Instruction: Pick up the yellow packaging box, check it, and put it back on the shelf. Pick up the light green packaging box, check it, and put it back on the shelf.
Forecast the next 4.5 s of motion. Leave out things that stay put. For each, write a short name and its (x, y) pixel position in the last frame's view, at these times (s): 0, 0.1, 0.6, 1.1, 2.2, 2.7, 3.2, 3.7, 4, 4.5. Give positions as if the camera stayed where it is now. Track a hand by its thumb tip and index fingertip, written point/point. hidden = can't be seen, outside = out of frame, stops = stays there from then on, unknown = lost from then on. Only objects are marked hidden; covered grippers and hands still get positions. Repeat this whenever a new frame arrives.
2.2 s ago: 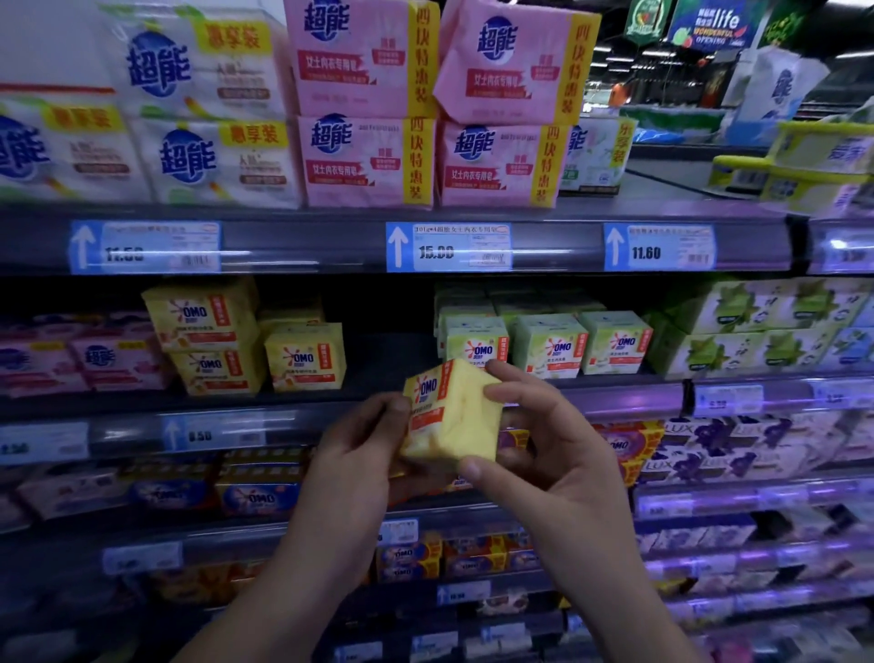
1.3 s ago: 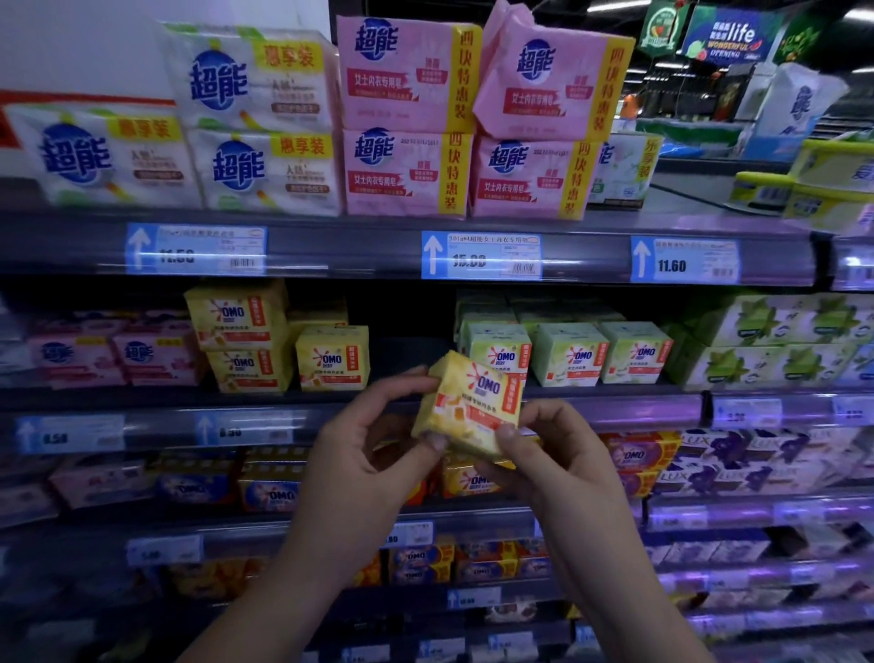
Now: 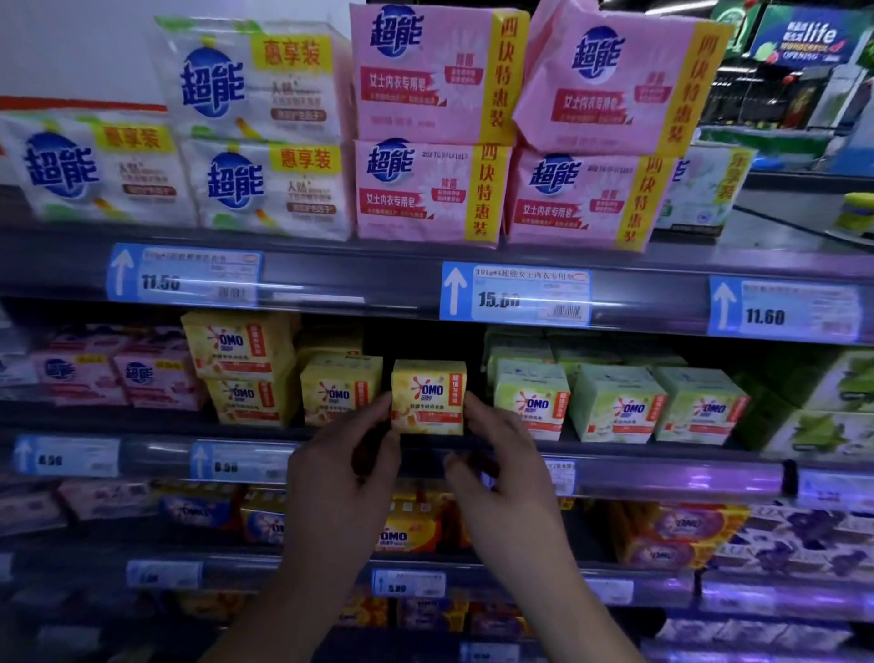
light green OMO soap box: (531, 399) (531, 399) (531, 399) (561, 410) (555, 481) (592, 429) (579, 424) (556, 444) (549, 454) (541, 418)
left hand: (392, 433)/(388, 390) (400, 438)/(393, 392) (511, 468)/(482, 387) (555, 469)/(519, 382) (512, 480)/(514, 407) (553, 463)/(555, 435) (585, 456)/(540, 371) (551, 487)/(520, 388) (523, 478)/(510, 418) (501, 437)/(505, 387)
right hand: (449, 451)/(454, 386) (447, 453)/(460, 386) (545, 464)/(564, 411) (573, 479)/(602, 390) (588, 520)/(620, 441) (601, 474)/(638, 447) (626, 445)/(625, 396) (630, 457)/(594, 436) (586, 500)/(600, 446) (571, 467)/(585, 400)

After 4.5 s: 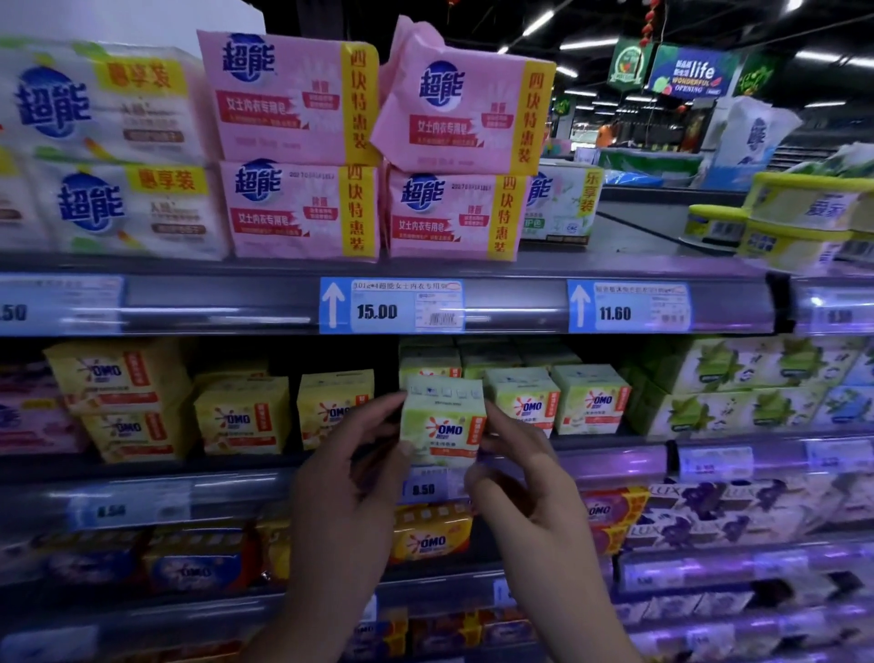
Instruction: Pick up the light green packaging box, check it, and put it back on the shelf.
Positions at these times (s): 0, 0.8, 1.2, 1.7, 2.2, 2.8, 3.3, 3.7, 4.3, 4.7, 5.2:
light green OMO soap box: (442, 421) (429, 405) stops
light green OMO soap box: (523, 399) (523, 399) (526, 398) (574, 421) (646, 450) (616, 486) (546, 495) (491, 518) (521, 498) (553, 463) (535, 417)
left hand: (404, 444)/(403, 394) (498, 477)/(491, 401) (516, 450)/(505, 388) (577, 465)/(545, 390) (700, 494)/(614, 412) (624, 544)/(562, 419) (560, 568)/(505, 427) (539, 611)/(476, 451) (511, 511)/(482, 445) (507, 502)/(509, 471) (508, 444)/(508, 400)
right hand: (468, 466)/(476, 400) (535, 468)/(545, 422) (557, 459)/(562, 396) (616, 464)/(622, 391) (686, 460)/(651, 413) (669, 500)/(643, 416) (589, 523)/(597, 446) (517, 554)/(498, 492) (591, 509)/(556, 466) (594, 515)/(619, 440) (567, 450)/(572, 394)

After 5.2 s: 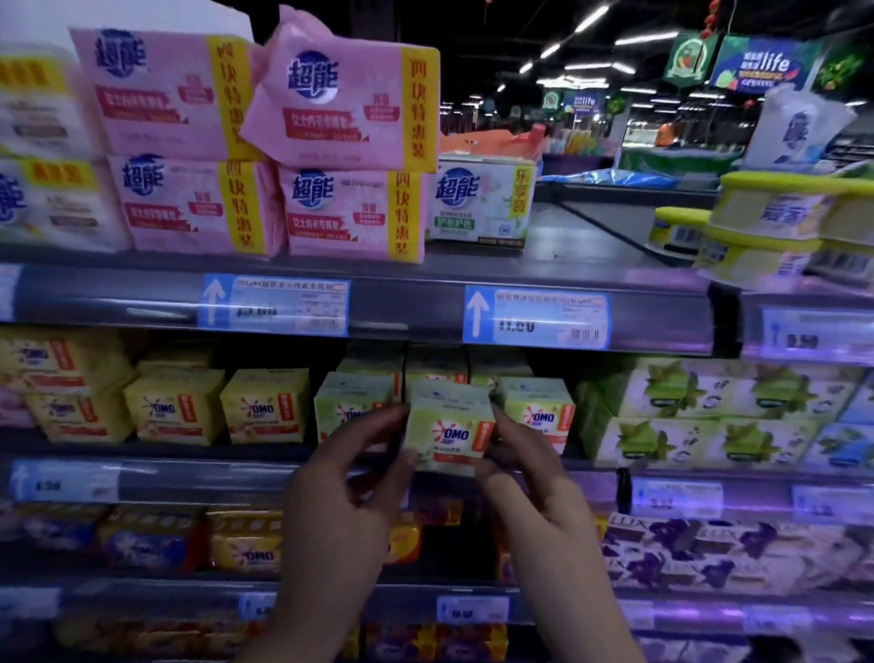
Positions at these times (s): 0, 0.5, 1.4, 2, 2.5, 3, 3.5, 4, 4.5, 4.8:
light green OMO soap box: (449, 427) (438, 408) stops
light green OMO soap box: (537, 410) (537, 410) (550, 406) (619, 522) (663, 634) (661, 607) (612, 565) (564, 558) (574, 498) (576, 475)
left hand: (416, 453)/(411, 406) (416, 459)/(405, 397) (549, 477)/(541, 389) (673, 624)/(603, 476) outside/(630, 547) outside/(605, 516) outside/(580, 531) (566, 549)/(525, 524) (564, 539)/(537, 481) (576, 522)/(538, 464)
right hand: (478, 464)/(480, 404) (450, 465)/(467, 398) (578, 484)/(586, 392) (674, 593)/(670, 461) outside/(706, 547) outside/(734, 554) (666, 588)/(652, 586) (652, 585)/(627, 562) (602, 570)/(641, 522) (596, 526)/(620, 470)

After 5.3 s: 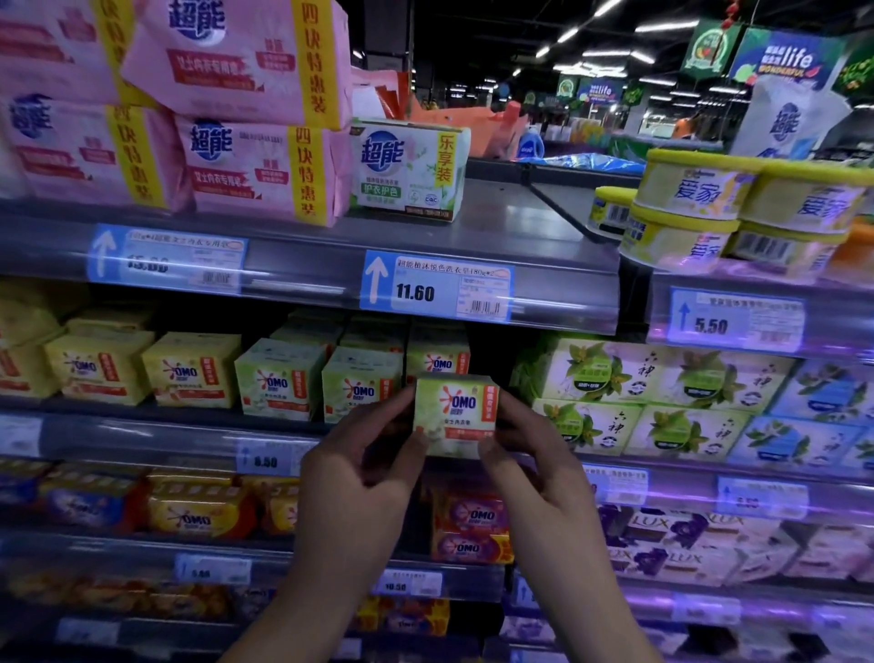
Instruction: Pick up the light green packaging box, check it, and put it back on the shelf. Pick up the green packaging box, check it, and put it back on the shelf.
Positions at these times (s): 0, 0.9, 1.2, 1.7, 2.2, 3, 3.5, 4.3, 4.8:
light green OMO soap box: (455, 416) (433, 390) stops
green leaf-print soap box: (595, 370) (595, 370) (595, 370) (600, 371) (639, 439) (593, 498) (610, 503) (609, 499) (609, 393)
left hand: (423, 435)/(426, 388) (413, 464)/(407, 394) (497, 463)/(494, 404) (573, 421)/(542, 347) (626, 483)/(597, 395) (532, 542)/(536, 463) (576, 567)/(514, 434) (561, 530)/(529, 464) (563, 413)/(540, 368)
right hand: (479, 439)/(482, 387) (471, 462)/(476, 403) (607, 466)/(614, 429) (648, 441)/(672, 376) (697, 469)/(696, 399) (698, 495)/(619, 457) (659, 541)/(680, 475) (677, 552)/(695, 487) (682, 439)/(687, 400)

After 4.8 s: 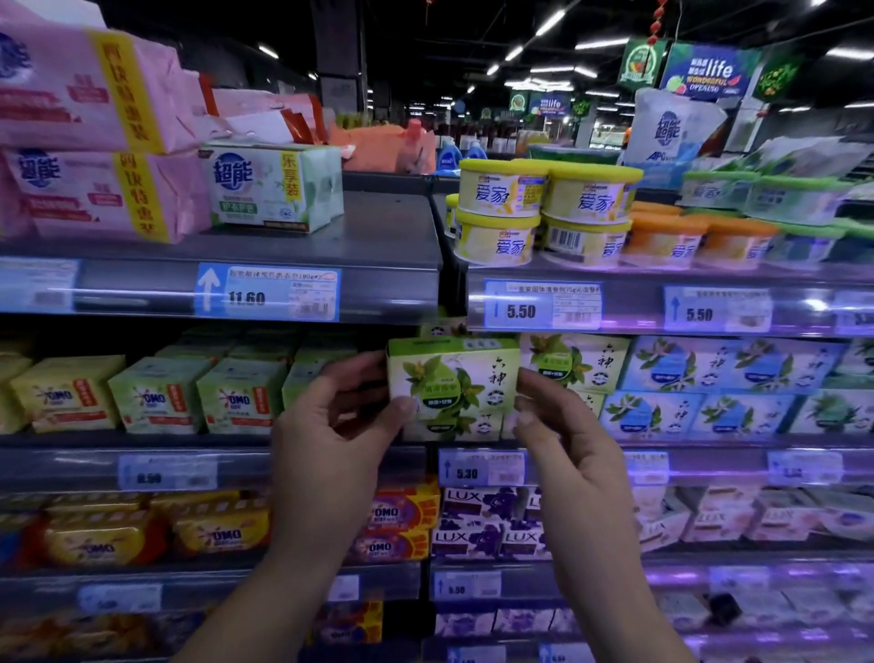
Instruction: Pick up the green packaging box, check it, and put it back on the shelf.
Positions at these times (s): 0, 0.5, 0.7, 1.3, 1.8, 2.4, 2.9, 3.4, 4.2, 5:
green leaf-print soap box: (453, 377) (452, 359) stops
green leaf-print soap box: (571, 361) (571, 361) (571, 361) (571, 361) (630, 395) (711, 450) (717, 456) (709, 452) (672, 425) (584, 362)
left hand: (410, 399)/(389, 360) (411, 369)/(393, 351) (412, 366)/(383, 358) (599, 417)/(547, 336) (648, 429)/(590, 386) (720, 483)/(639, 404) (703, 489)/(676, 423) (717, 448)/(660, 386) (642, 444)/(627, 403) (561, 414)/(554, 360)
right hand: (517, 413)/(516, 377) (500, 411)/(505, 358) (559, 432)/(555, 389) (628, 422)/(632, 372) (666, 436)/(691, 391) (823, 468)/(782, 439) (784, 489)/(822, 436) (772, 477)/(755, 427) (716, 454)/(734, 427) (622, 428)/(650, 364)

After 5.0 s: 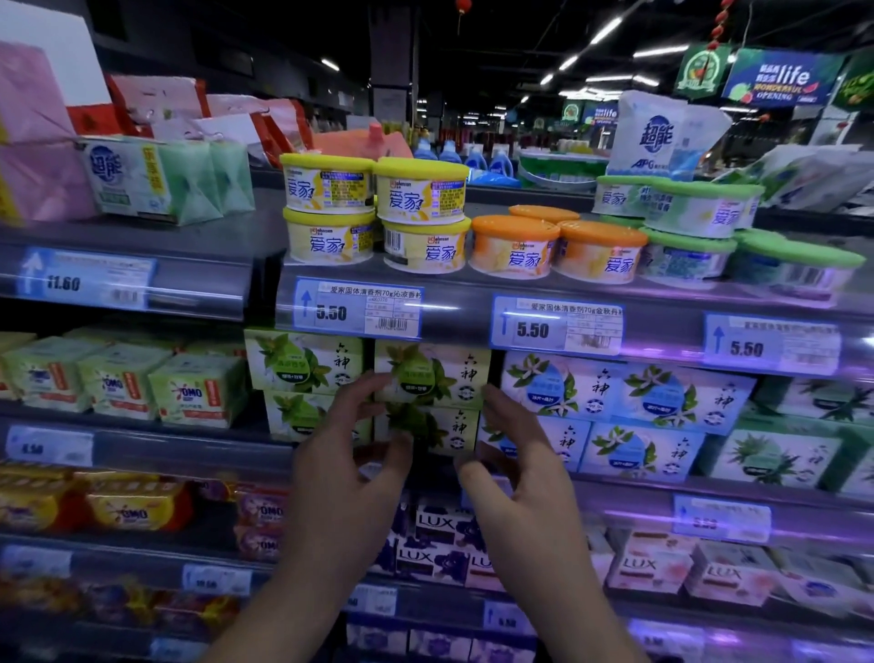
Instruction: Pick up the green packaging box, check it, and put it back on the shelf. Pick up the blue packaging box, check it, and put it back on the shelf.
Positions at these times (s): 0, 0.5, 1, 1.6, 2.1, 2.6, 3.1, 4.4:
blue flower-print soap box: (557, 385) (557, 385) (557, 385) (572, 406) (622, 468) (609, 515) (588, 541) (583, 561)
left hand: (404, 428)/(394, 369) (419, 456)/(410, 387) (544, 475)/(517, 380) (572, 455)/(520, 385) (596, 519)/(550, 455) (563, 557)/(526, 460) (580, 593)/(516, 511) (536, 500)/(514, 545)
right hand: (455, 449)/(483, 382) (450, 455)/(464, 393) (598, 473)/(619, 423) (611, 468)/(645, 407) (719, 496)/(708, 460) (698, 574)/(699, 476) (649, 604)/(722, 527) (688, 565)/(678, 559)

